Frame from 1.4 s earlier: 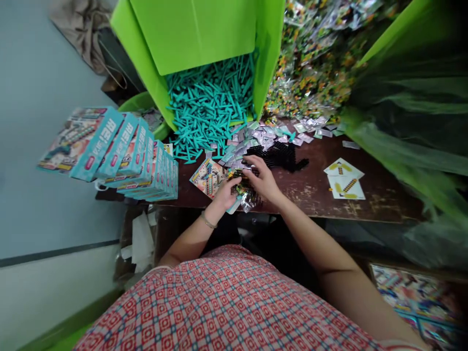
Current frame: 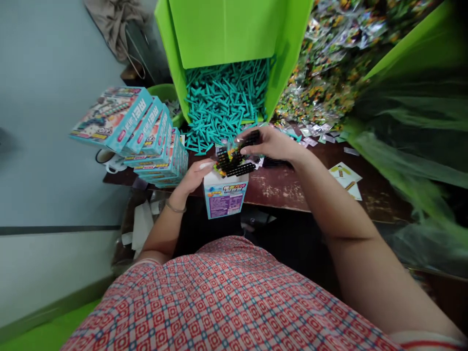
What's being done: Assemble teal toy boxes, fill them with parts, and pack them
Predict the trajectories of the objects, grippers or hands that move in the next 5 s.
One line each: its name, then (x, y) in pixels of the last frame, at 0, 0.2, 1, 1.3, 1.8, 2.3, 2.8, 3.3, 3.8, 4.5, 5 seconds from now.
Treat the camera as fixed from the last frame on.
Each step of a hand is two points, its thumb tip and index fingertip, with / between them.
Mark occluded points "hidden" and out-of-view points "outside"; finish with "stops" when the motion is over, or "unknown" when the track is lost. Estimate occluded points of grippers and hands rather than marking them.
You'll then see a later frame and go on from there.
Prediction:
teal toy box: (225, 193) (226, 193) (221, 167) (220, 168) (218, 171) (220, 169) (228, 156) (231, 149) (120, 107) (120, 166) (298, 185)
stack of teal toy boxes: (143, 138) (143, 138) (143, 138) (143, 138) (143, 138) (143, 138) (143, 138) (143, 138) (143, 138) (162, 180) (231, 181)
left hand: (217, 164)/(215, 165) (217, 159)/(216, 164) (196, 161)/(207, 159) (210, 161)/(211, 155) (213, 161)/(217, 152) (209, 173)/(211, 164) (217, 181)/(218, 174) (157, 199)/(155, 191) (152, 195)/(154, 192) (167, 201)/(173, 190) (175, 187)/(177, 186)
right hand: (242, 157)/(239, 143) (231, 164)/(229, 154) (245, 154)/(228, 151) (230, 159)/(227, 156) (219, 162)/(210, 157) (225, 167)/(217, 160) (259, 168)/(256, 143) (248, 140)/(247, 125) (128, 76)/(133, 66) (82, 132)/(96, 122) (306, 184)/(301, 150)

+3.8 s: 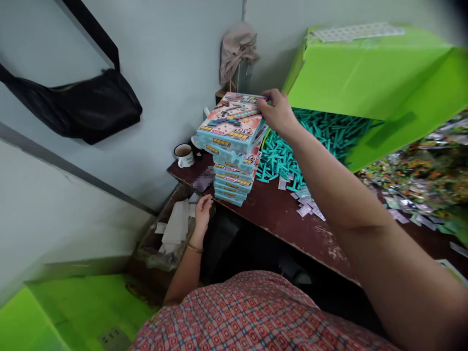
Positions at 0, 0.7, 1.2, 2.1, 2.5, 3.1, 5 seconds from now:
teal toy box: (233, 119) (227, 168) outside outside outside outside hidden
stack of teal toy boxes: (234, 166) (234, 193) (306, 224) (317, 226) (286, 209) (384, 245) hidden
left hand: (211, 200)/(210, 197) (224, 212)/(230, 203) (252, 206)/(242, 203) unknown
right hand: (259, 99)/(264, 92) (233, 137)/(229, 129) outside/(456, 237) (396, 276)/(396, 263) (353, 261)/(361, 233) outside unknown

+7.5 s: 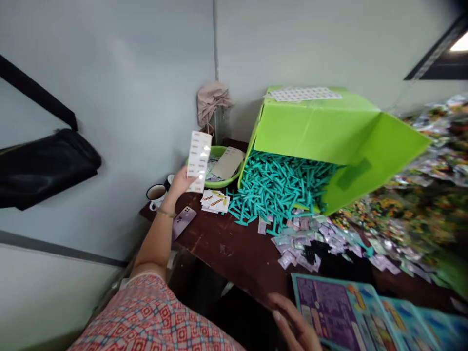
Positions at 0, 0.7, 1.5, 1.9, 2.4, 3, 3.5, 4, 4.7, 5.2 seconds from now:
white sticker strip: (198, 161) outside outside outside outside (306, 337) (298, 327) (309, 343) outside outside
left hand: (197, 178)/(197, 172) (291, 340)/(266, 327) outside outside outside (318, 341)/(310, 335) (310, 334)/(304, 330) (321, 348)/(312, 341) outside/(314, 342) outside/(322, 347)
right hand: (278, 315)/(271, 300) outside outside outside outside (418, 341)/(465, 326) (459, 347)/outside outside outside outside

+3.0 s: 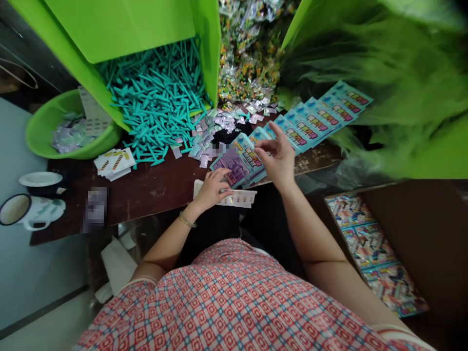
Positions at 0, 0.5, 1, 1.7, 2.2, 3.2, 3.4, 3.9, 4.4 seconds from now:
white sticker strip: (227, 196) (224, 195) (228, 197) (248, 196) (246, 196) (249, 202) (249, 198) stops
left hand: (232, 192)/(228, 193) (230, 193)/(227, 194) (233, 194)/(229, 195) (233, 192)/(227, 194) (235, 192)/(231, 193) (230, 185)/(226, 188) (230, 184)/(227, 188) (224, 181)/(222, 184) (230, 180)/(228, 184)
right hand: (256, 146)/(268, 120) (270, 134)/(279, 125) (258, 165)/(264, 148) (271, 178)/(269, 175) (261, 184)/(260, 173) (275, 199)/(274, 183) (275, 192)/(270, 184) (296, 144)/(308, 125) (299, 122)/(303, 116)

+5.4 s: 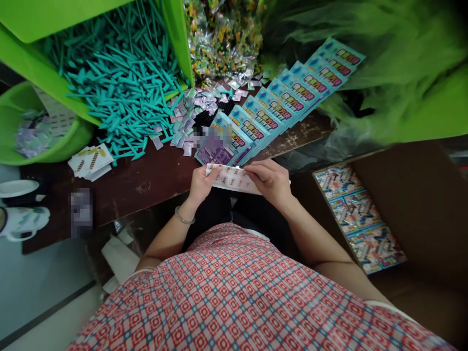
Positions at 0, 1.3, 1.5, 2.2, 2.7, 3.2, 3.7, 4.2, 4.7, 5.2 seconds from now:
white sticker strip: (238, 179) (241, 191) (245, 191) (240, 188) (243, 190) (240, 174) (240, 183) (240, 184) (238, 180) (241, 188)
left hand: (224, 167)/(223, 171) (229, 170)/(227, 175) (224, 170)/(223, 174) (219, 170)/(219, 174) (221, 171)/(220, 175) (227, 169)/(231, 175) (230, 170)/(227, 181) (230, 168)/(231, 171) (233, 165)/(228, 177) (223, 173)/(214, 182)
right hand: (246, 174)/(242, 175) (239, 175)/(244, 140) (286, 116)/(317, 69) (302, 72)/(324, 44) (318, 66)/(323, 63) (233, 174)/(229, 168) (237, 171)/(234, 157) (229, 167)/(229, 152) (231, 166)/(232, 151) (342, 49)/(369, 26)

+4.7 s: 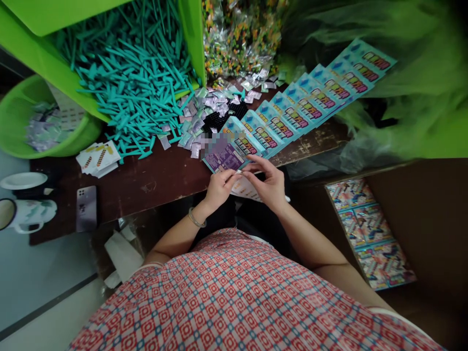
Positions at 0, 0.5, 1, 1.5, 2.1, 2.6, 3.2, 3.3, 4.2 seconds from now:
white sticker strip: (247, 189) (249, 196) (241, 193) (236, 187) (239, 184) (239, 189) (235, 191) (239, 191) (253, 200)
left hand: (243, 173)/(236, 184) (231, 180)/(221, 188) (223, 177)/(216, 184) (213, 173)/(207, 179) (207, 180)/(201, 176) (206, 186)/(201, 182) (212, 189)/(211, 184) unknown
right hand: (241, 174)/(243, 159) (371, 54)/(405, 29) (386, 50)/(393, 46) (392, 47)/(404, 32) (269, 186)/(279, 165) (264, 190)/(262, 186) (265, 186)/(263, 180) (269, 184)/(268, 178) (273, 195)/(267, 197)

